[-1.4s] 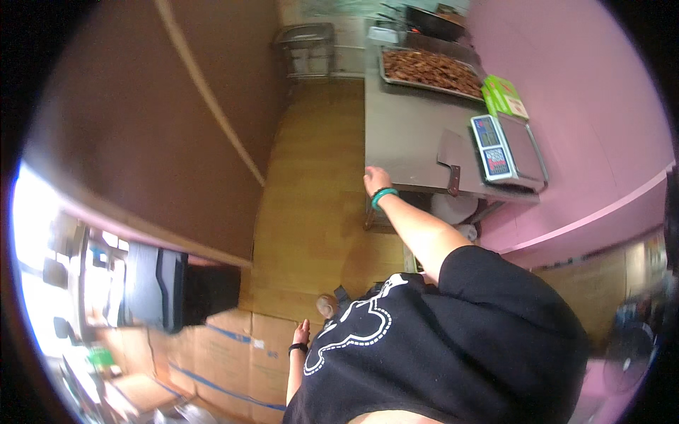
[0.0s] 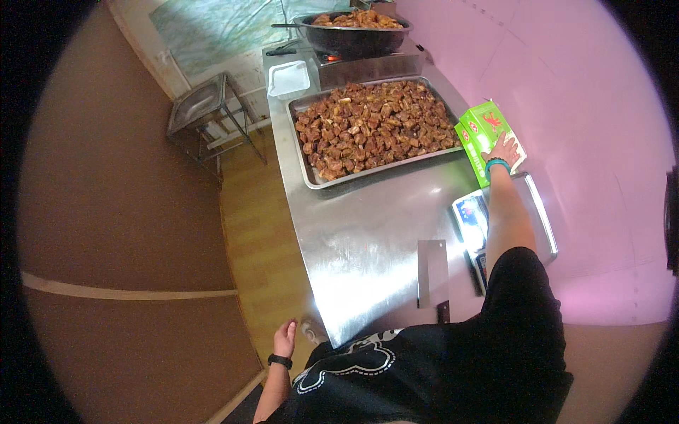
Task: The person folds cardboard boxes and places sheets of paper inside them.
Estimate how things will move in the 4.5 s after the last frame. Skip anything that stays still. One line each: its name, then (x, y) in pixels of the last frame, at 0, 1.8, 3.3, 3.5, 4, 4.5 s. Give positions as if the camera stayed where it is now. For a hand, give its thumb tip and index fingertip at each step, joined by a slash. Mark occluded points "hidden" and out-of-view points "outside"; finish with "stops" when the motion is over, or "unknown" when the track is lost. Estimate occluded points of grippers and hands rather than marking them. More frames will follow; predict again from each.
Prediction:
green and white crayfish box: (493, 131) (360, 276) (320, 271) (351, 257) (361, 246) (368, 293)
green and white crayfish box: (473, 152) (473, 152) (473, 152) (473, 152) (487, 149) (445, 122)
clear plastic wrapper: hidden hidden (439, 179) (451, 204) (441, 162) (423, 175)
left hand: (293, 324)/(294, 322) (334, 259)/(335, 255) (297, 253)/(307, 250) (326, 248)/(331, 245) (323, 251)/(320, 247) (317, 238)/(305, 220)
right hand: (486, 156)/(506, 132) (369, 261)/(378, 245) (487, 229)/(486, 217) (480, 188)/(473, 189) (486, 158)/(473, 161) (458, 160)/(444, 160)

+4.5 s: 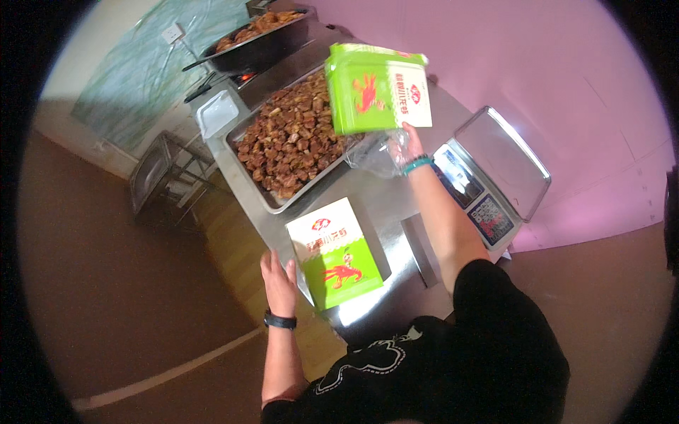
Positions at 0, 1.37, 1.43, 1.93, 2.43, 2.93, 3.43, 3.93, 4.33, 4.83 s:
green and white crayfish box: (378, 90) (278, 267) (282, 277) (297, 289) (285, 246) (320, 243) stops
clear plastic wrapper: (377, 153) (400, 218) (424, 184) (500, 150) (371, 331) (403, 323) (405, 329) (404, 347) (389, 327) outside
white plastic tray: (217, 113) (217, 113) (217, 113) (217, 113) (217, 113) (217, 113) (217, 113) (213, 113) (173, 195) (285, 411)
left hand: (291, 261)/(274, 248) (241, 287)/(244, 276) (245, 295)/(249, 284) (252, 319)/(260, 314) (263, 270)/(270, 263) (256, 245)/(256, 244) (220, 141)/(211, 148) (218, 136)/(218, 136) (191, 221)/(187, 223) (310, 400)/(307, 401)
right hand: (406, 122)/(392, 129) (449, 159)/(436, 157) (475, 147)/(464, 145) (554, 123)/(544, 118) (418, 274)/(425, 239) (409, 288)/(416, 279) (422, 319)/(423, 317) (428, 312)/(427, 311) (414, 307)/(412, 309) (359, 365)/(344, 345)

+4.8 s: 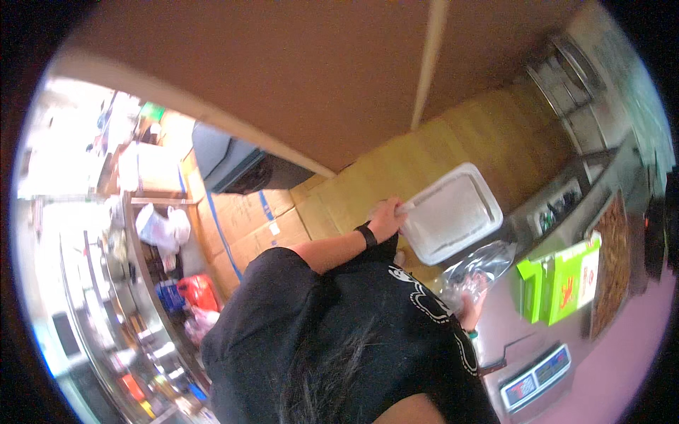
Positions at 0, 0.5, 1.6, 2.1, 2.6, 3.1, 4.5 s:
green and white crayfish box: (571, 279) (571, 279) (571, 279) (571, 279) (571, 279) (571, 279) (568, 299)
clear plastic wrapper: (474, 272) (299, 243) (154, 171) (140, 169) (140, 169) hidden hidden
white plastic tray: (450, 214) (328, 210) (158, 185) (138, 176) (138, 176) hidden hidden
dark gray trash bin lid: (221, 154) (221, 154) (185, 125) (193, 115) (211, 125) (238, 133) hidden
left hand: (402, 213)/(399, 207) (264, 186)/(263, 183) (175, 160)/(170, 154) (172, 162)/(169, 153) (181, 169)/(180, 164) (239, 208)/(243, 205) (534, 281)/(555, 272)
right hand: (467, 292)/(483, 275) (377, 225)/(382, 210) (223, 192)/(227, 190) (220, 166)/(224, 153) (234, 180)/(236, 166) (297, 220)/(304, 210) (552, 315)/(560, 312)

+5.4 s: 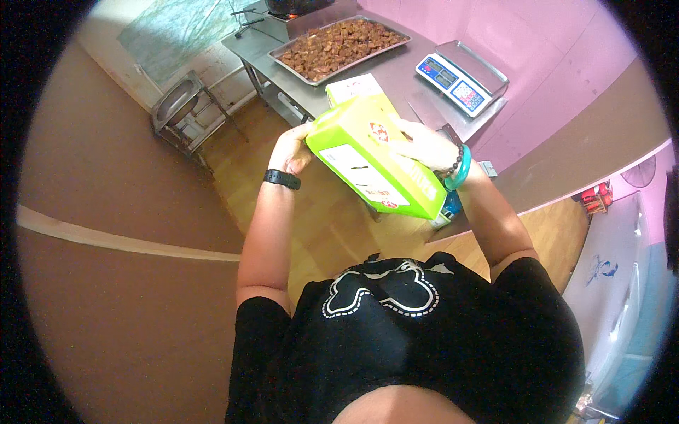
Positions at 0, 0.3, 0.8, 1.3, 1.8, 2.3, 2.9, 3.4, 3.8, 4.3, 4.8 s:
green and white crayfish box: (373, 157) (391, 192) (421, 220) (427, 204) (416, 190) (365, 198) (365, 244) (367, 252) (366, 258) (367, 258) (372, 254)
left hand: (314, 123)/(326, 121) (314, 127)/(327, 115) (346, 172)/(353, 159) (381, 211)/(364, 164) (365, 195)/(343, 137) (346, 209)/(342, 200) (370, 246)/(369, 233) (371, 258)/(372, 241) (369, 257)/(371, 239) (374, 258)/(373, 243) (377, 264)/(380, 249)
right hand: (388, 147)/(374, 131) (395, 158)/(374, 145) (399, 212)/(400, 151) (411, 207)/(413, 158) (415, 194)/(420, 153) (410, 219)/(414, 185) (388, 229)/(392, 218) (389, 235)/(389, 228) (388, 240)/(391, 230) (391, 240)/(392, 230) (398, 245)/(397, 236)

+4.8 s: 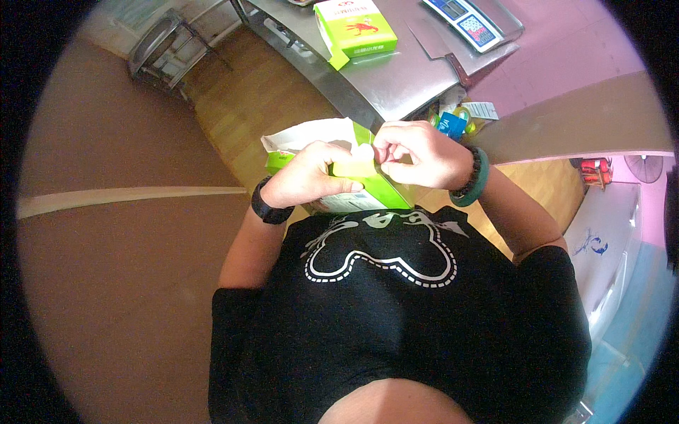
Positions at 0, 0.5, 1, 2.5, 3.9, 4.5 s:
green and white crayfish box: (345, 170) (349, 176) (352, 180) (345, 186) (337, 165) (334, 175)
left hand: (360, 192)/(364, 174) (366, 194)/(363, 187) (367, 183)/(368, 178) (363, 169)/(359, 165) (329, 142)/(334, 137) (313, 151)/(318, 141)
right hand: (387, 170)/(387, 158) (380, 186)/(386, 169) (376, 173)/(383, 171) (368, 168)/(385, 156) (370, 164)/(394, 154) (379, 145)/(389, 163)

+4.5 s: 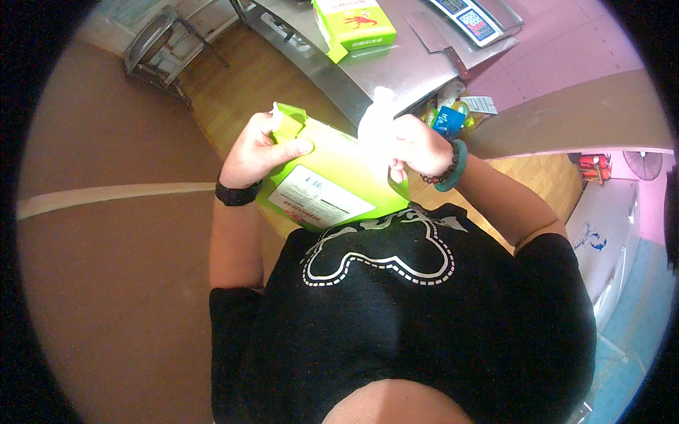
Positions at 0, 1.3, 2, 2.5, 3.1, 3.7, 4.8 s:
green and white crayfish box: (331, 172) (346, 140) (356, 134) (360, 150) (337, 79) (380, 70) (332, 154)
left hand: (309, 146)/(314, 136) (302, 133)/(305, 131) (338, 165)/(338, 162) (344, 179)/(341, 175) (259, 33)/(272, 29) (341, 124)/(346, 94) (325, 129)/(325, 113)
right hand: (378, 140)/(388, 159) (412, 124)/(405, 139) (423, 108)/(423, 76) (375, 122)/(361, 105) (456, 50)/(425, 38) (431, 64)/(405, 62) (364, 169)/(365, 114)

